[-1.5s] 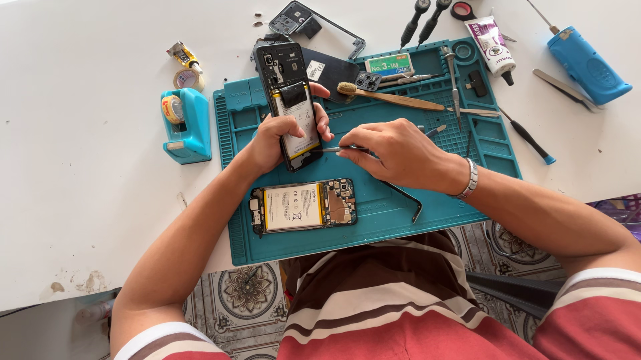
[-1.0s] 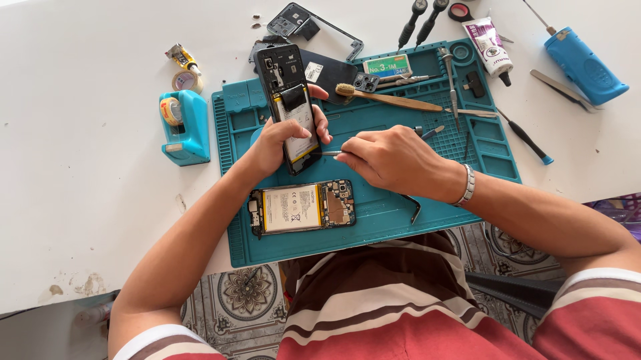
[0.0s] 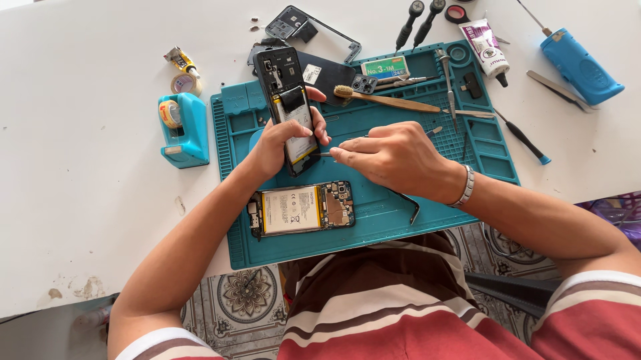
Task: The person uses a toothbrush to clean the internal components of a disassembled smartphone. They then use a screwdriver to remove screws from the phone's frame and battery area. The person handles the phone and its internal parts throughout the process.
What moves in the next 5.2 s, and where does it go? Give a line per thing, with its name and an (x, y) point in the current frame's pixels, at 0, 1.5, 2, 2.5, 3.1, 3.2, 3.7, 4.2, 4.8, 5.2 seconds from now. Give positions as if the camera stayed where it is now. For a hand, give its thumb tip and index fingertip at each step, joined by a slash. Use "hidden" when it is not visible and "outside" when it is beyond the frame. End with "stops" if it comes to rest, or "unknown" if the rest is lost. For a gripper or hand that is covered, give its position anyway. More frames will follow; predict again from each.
right hand: (349, 163)/(338, 154) (340, 162)/(343, 150) (338, 155)/(363, 163) (340, 158)/(371, 164) (342, 167)/(357, 155) (341, 156)/(376, 163) (343, 161)/(360, 156) (344, 162)/(361, 154) (340, 157)/(350, 154) (338, 160)/(345, 151)

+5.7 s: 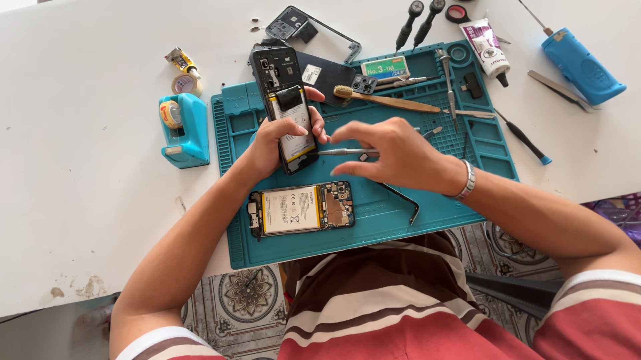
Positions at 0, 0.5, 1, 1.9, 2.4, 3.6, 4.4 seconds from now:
left hand: (297, 132)/(321, 96) (298, 132)/(323, 97) (299, 131)/(322, 97) (299, 131)/(323, 97) (298, 132)/(323, 97) (306, 133)/(320, 98) (326, 127)/(314, 108)
right hand: (340, 173)/(337, 145) (349, 158)/(347, 148) (342, 159)/(340, 150) (340, 165)/(338, 148) (341, 162)/(340, 139) (342, 170)/(344, 150) (341, 160)/(338, 155)

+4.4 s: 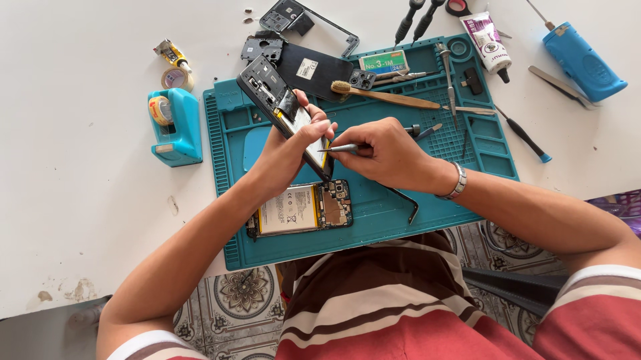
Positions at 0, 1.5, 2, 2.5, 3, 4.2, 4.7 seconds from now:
black opened smartphone with exposed battery: (286, 115) (256, 98) (251, 98) (248, 99) (251, 100) (268, 107) (270, 108)
slim silver precision screwdriver: (356, 147) (341, 146) (338, 150) (337, 154) (339, 154) stops
left hand: (323, 124)/(310, 103) (265, 97)/(290, 79) (249, 90)/(283, 76) (245, 90)/(281, 77) (247, 91)/(283, 79) (279, 103)/(303, 91) (279, 105)/(304, 91)
right hand: (337, 157)/(334, 152) (336, 154)/(330, 144) (334, 159)/(329, 148) (333, 163)/(326, 151) (334, 162)/(328, 151) (337, 160)/(334, 148) (328, 172)/(332, 141)

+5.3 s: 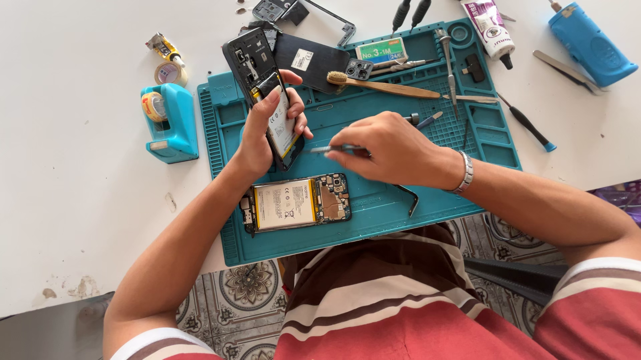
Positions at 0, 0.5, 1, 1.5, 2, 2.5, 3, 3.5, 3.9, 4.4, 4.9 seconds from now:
slim silver precision screwdriver: (349, 149) (335, 161) stops
left hand: (273, 90)/(300, 81) (274, 90)/(300, 82) (273, 90)/(300, 82) (274, 90)/(300, 82) (275, 90)/(302, 82) (274, 89)/(298, 83) (277, 88)/(298, 82) (288, 98)/(302, 83) stops
right hand: (332, 159)/(335, 150) (329, 172)/(325, 160) (330, 173)/(324, 162) (328, 173)/(327, 162) (328, 173)/(327, 162) (329, 173)/(331, 165) (337, 175)/(333, 164) (331, 189)/(330, 156) (331, 187)/(331, 150) (326, 174)/(340, 166) (337, 189)/(335, 148)

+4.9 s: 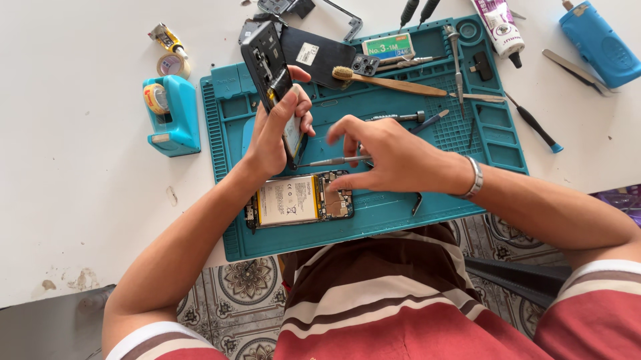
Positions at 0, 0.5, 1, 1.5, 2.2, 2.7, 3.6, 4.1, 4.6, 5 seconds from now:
right hand: (339, 186)/(338, 145) (332, 172)/(337, 160) (342, 168)/(344, 152) (333, 167)/(338, 154) (333, 166)/(339, 155) (329, 167)/(338, 157) (328, 166)/(340, 159) (329, 167)/(341, 159) (331, 172)/(336, 161) (326, 165)/(341, 159)

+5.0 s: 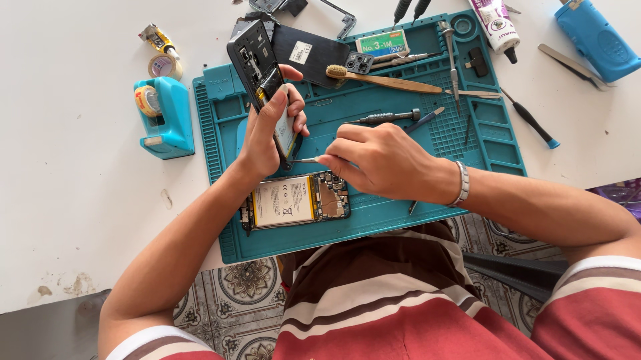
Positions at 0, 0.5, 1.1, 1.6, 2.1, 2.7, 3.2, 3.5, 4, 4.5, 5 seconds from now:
left hand: (279, 90)/(300, 77) (285, 99)/(302, 79) (279, 93)/(295, 78) (290, 103)/(300, 80) (287, 98)/(300, 78) (286, 96)/(301, 77) (285, 99)/(301, 79) (290, 104)/(302, 79) (289, 103)/(301, 80) (279, 94)/(298, 77) (277, 93)/(297, 77)
right hand: (322, 164)/(337, 158) (323, 170)/(331, 156) (321, 162)/(349, 157) (322, 175)/(344, 159) (329, 172)/(331, 156) (323, 178)/(341, 166) (320, 173)/(334, 164) (320, 184)/(325, 155) (318, 176)/(331, 164) (319, 185)/(319, 146) (320, 173)/(335, 152)

